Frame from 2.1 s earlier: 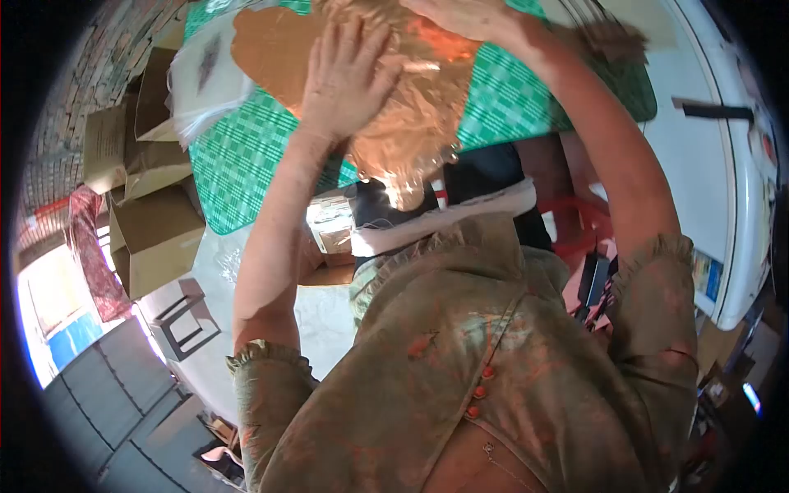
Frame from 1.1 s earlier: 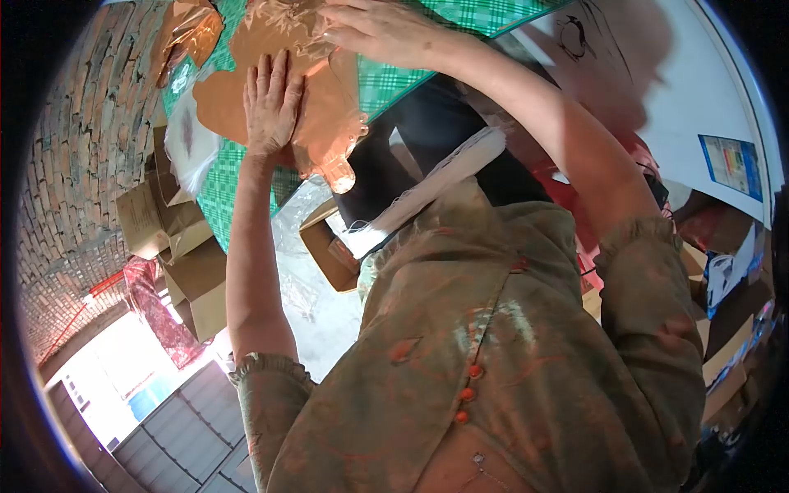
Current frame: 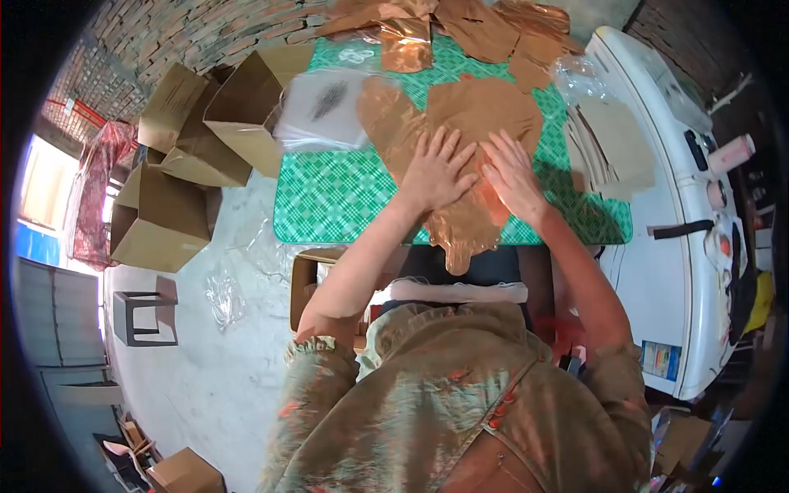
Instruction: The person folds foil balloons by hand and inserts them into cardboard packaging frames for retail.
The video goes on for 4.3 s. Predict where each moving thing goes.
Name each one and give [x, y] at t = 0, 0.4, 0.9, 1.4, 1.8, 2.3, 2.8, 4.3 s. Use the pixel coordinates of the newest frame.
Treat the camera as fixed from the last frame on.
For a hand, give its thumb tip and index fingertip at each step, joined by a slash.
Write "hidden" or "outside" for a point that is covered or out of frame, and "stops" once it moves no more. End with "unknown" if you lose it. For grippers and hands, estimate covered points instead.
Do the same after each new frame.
copper foil balloon: [466, 166] [460, 159] [448, 161] [461, 160] [471, 161] [473, 163] [475, 162] [480, 163]
left hand: [475, 178]/[471, 143] [470, 170]/[459, 137] [373, 148]/[363, 148] [398, 130]/[394, 137] [453, 123]/[431, 96] [451, 152]/[435, 119] [461, 159]/[448, 127] [479, 134]/[457, 102]
right hand: [485, 169]/[485, 144] [458, 129]/[453, 112] [451, 140]/[450, 114] [450, 140]/[449, 114] [453, 141]/[450, 115] [453, 143]/[448, 120] [465, 130]/[456, 108] [465, 118]/[456, 96]

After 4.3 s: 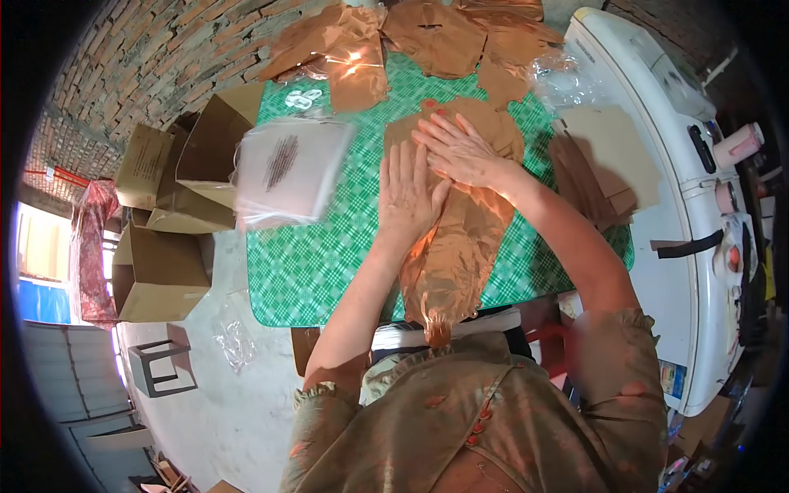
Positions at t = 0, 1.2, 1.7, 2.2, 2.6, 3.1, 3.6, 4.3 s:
left hand: [448, 181]/[418, 145] [449, 183]/[429, 148] [450, 184]/[426, 154] [449, 184]/[423, 154] [449, 184]/[420, 152] [438, 163]/[411, 130] [435, 173]/[425, 142] [434, 173]/[426, 140]
right hand: [431, 160]/[417, 133] [454, 94]/[471, 100] [470, 104]/[472, 99] [449, 143]/[447, 114] [437, 153]/[440, 118] [436, 157]/[439, 120] [443, 147]/[438, 119] [468, 135]/[460, 108]

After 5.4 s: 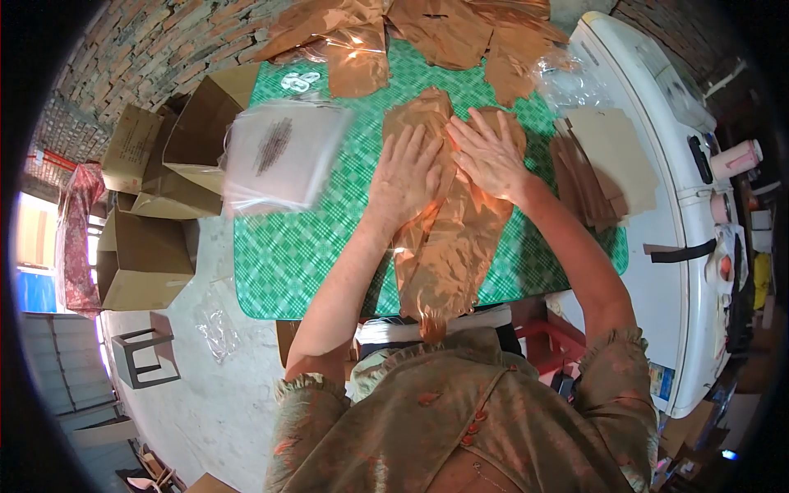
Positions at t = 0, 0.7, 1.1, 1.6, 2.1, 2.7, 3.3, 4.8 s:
copper foil balloon: [451, 200] [450, 199] [453, 205] [450, 207] [445, 211] [438, 209] [434, 208] [430, 209]
right hand: [455, 154]/[452, 123] [450, 129]/[445, 101] [494, 120]/[503, 106] [503, 114]/[510, 121] [492, 115]/[491, 103] [479, 191]/[472, 154] [458, 176]/[459, 139] [446, 189]/[449, 146]

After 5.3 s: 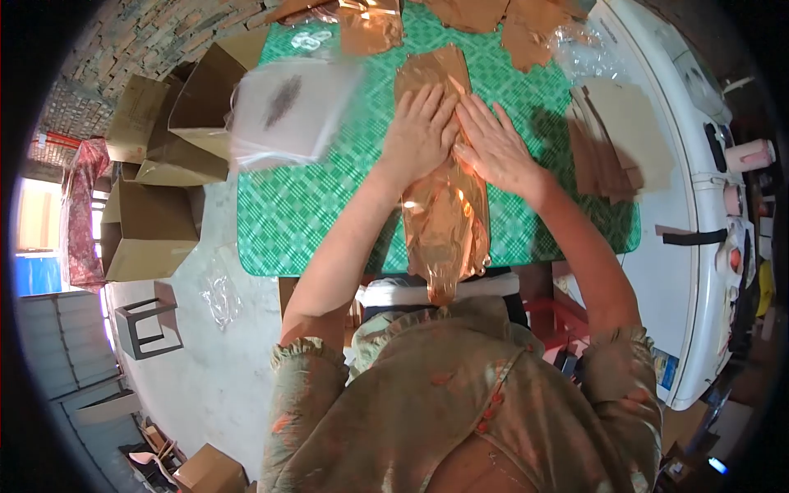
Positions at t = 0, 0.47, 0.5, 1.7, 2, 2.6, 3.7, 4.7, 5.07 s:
right hand: [458, 145]/[464, 103] [473, 229]/[474, 178] [473, 242]/[475, 190] [439, 299]/[403, 263] [478, 264]/[455, 245] [489, 251]/[467, 227] [454, 120]/[464, 84] [501, 195]/[511, 159] [497, 198]/[487, 198]

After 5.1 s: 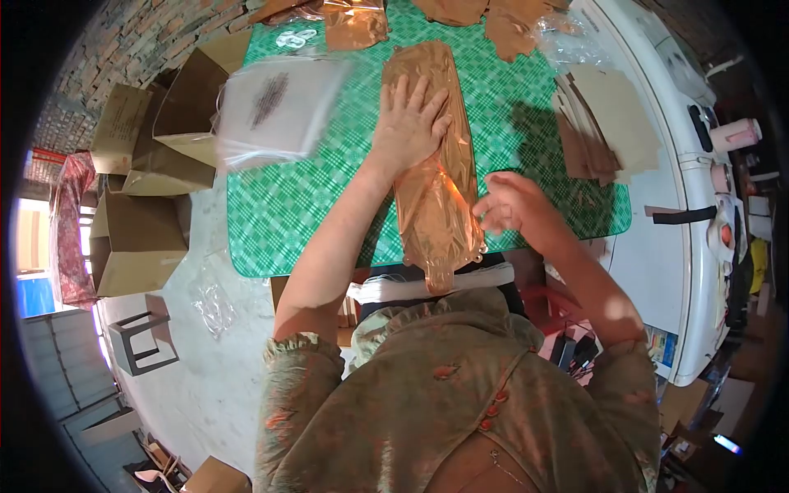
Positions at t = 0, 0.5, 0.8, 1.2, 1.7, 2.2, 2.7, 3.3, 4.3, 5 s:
copper foil balloon: [433, 160] [432, 163] [431, 164] [429, 158] [432, 161] [434, 160] [433, 156] [430, 144] [424, 149] [437, 184]
right hand: [490, 183]/[480, 185] [485, 186]/[484, 184] [478, 261]/[464, 234] [476, 236]/[469, 229] [473, 209]/[468, 191] [462, 176]/[442, 160] [466, 185]/[442, 170] [453, 184]/[435, 159] [467, 202]/[456, 199] [480, 201]/[466, 186]

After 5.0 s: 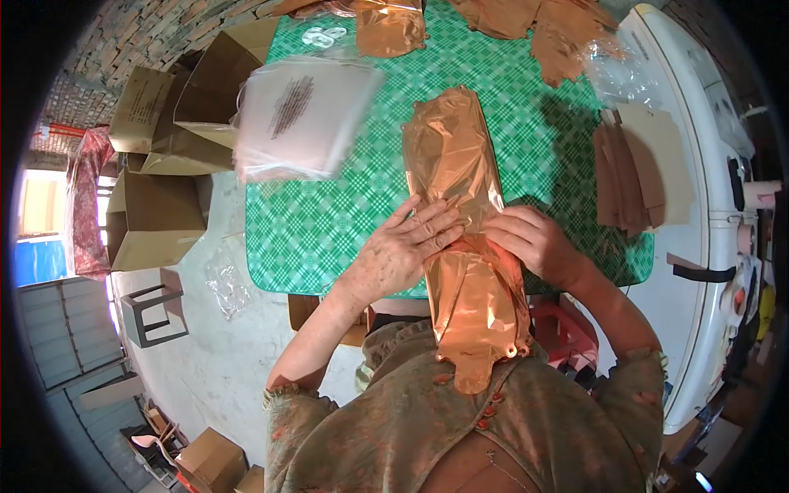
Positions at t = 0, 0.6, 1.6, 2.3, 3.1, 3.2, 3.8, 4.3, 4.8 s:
copper foil balloon: [464, 224] [463, 197] [457, 159] [453, 161] [451, 157] [452, 157] [461, 153] [459, 150] [458, 160]
left hand: [433, 253]/[460, 227] [435, 244]/[452, 220] [422, 205]/[409, 209] [418, 219]/[410, 221] [460, 209]/[453, 157] [471, 215]/[473, 161] [475, 218]/[478, 163] [473, 213]/[480, 167] [468, 179]/[485, 142]
right hand: [505, 247]/[493, 230] [500, 210]/[497, 205] [500, 190]/[507, 191] [496, 189]/[504, 189] [495, 188]/[500, 186] [497, 188]/[502, 187] [518, 187]/[506, 164] [495, 190]/[480, 160] [495, 190]/[480, 167]

